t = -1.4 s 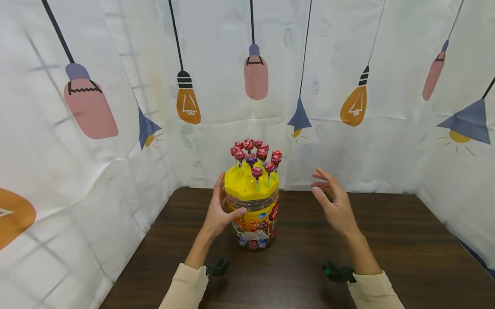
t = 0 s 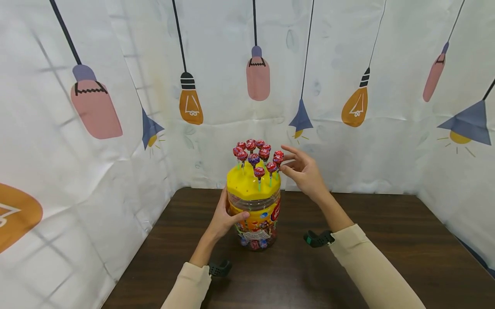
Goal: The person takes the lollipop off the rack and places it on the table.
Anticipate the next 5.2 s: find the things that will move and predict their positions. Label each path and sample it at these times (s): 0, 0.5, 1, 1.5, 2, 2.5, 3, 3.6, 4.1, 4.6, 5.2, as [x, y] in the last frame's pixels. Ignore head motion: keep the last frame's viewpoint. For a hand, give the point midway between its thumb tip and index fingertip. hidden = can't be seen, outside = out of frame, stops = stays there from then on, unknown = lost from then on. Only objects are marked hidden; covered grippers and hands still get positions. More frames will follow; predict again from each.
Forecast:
red lollipop with white stick: [278, 155] [278, 155] [287, 147] [298, 162] [307, 175] [315, 177] [315, 181] [312, 197] [312, 206] [312, 209] [310, 210]
right hand: [274, 156] [271, 156] [279, 147] [291, 162] [300, 176] [308, 178] [308, 181] [305, 196] [306, 207] [305, 209] [304, 211]

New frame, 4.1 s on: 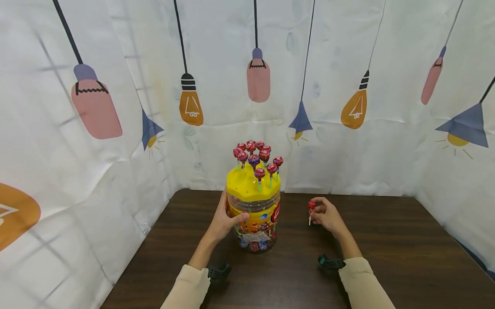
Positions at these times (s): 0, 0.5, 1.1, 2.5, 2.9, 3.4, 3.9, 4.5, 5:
dark red lollipop with green stick: [278, 162] [278, 162] [278, 162] [278, 162] [278, 162] [278, 162] [277, 162] [281, 155] [299, 162]
right hand: [305, 209] [305, 211] [303, 212] [300, 198] [289, 182] [277, 169] [271, 165] [274, 157] [291, 164]

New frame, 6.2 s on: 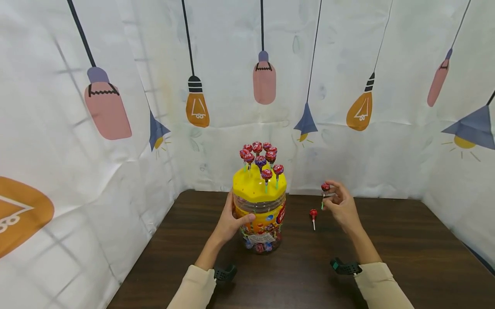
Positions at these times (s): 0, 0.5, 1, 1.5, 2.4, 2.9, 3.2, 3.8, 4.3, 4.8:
dark red lollipop with green stick: [325, 189] [327, 197] [326, 204] [323, 210] [323, 212] [322, 215] stops
right hand: [318, 192] [321, 200] [320, 207] [317, 213] [318, 216] [316, 218] [317, 216] [309, 191] [289, 188] [272, 173]

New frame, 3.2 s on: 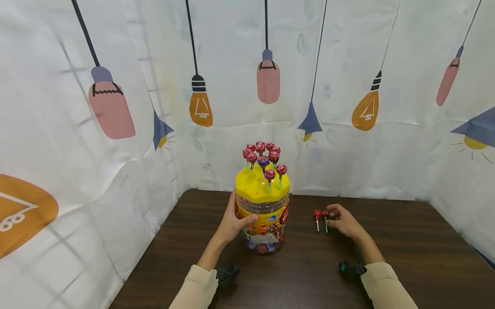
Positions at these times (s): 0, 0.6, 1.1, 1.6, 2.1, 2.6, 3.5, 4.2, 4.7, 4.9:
pink-red lollipop with green stick: [282, 172] [282, 172] [282, 172] [282, 172] [280, 170] [295, 159] [320, 182] [343, 186] [343, 194] [341, 198]
right hand: [320, 217] [312, 192] [292, 189] [275, 173] [273, 170] [287, 160] [313, 183] [335, 186] [335, 195] [334, 199]

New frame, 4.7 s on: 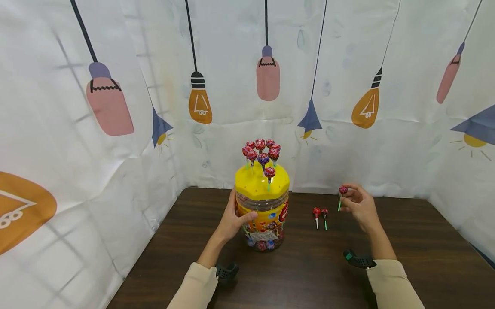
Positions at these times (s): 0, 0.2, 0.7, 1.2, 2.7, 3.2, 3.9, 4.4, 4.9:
pink-red lollipop with green stick: [343, 192] [341, 196] [337, 204] [335, 210] [331, 217] stops
pink-red lollipop with green stick: [269, 174] [269, 174] [269, 174] [269, 174] [269, 174] [269, 174] [269, 174] [272, 167] [294, 160]
right hand: [335, 193] [333, 197] [331, 205] [329, 211] [329, 207] [319, 181] [270, 178] [264, 169] [287, 162]

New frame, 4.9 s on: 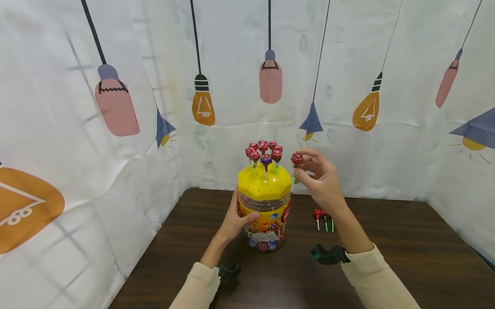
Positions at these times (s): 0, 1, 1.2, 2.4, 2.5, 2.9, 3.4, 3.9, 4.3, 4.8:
pink-red lollipop with green stick: [296, 161] [335, 179] [339, 180] [342, 203] [342, 205] [342, 210] [342, 213] [341, 215] stops
right hand: [289, 162] [327, 179] [332, 182] [336, 203] [336, 204] [336, 211] [335, 214] [337, 217] [335, 217] [337, 194]

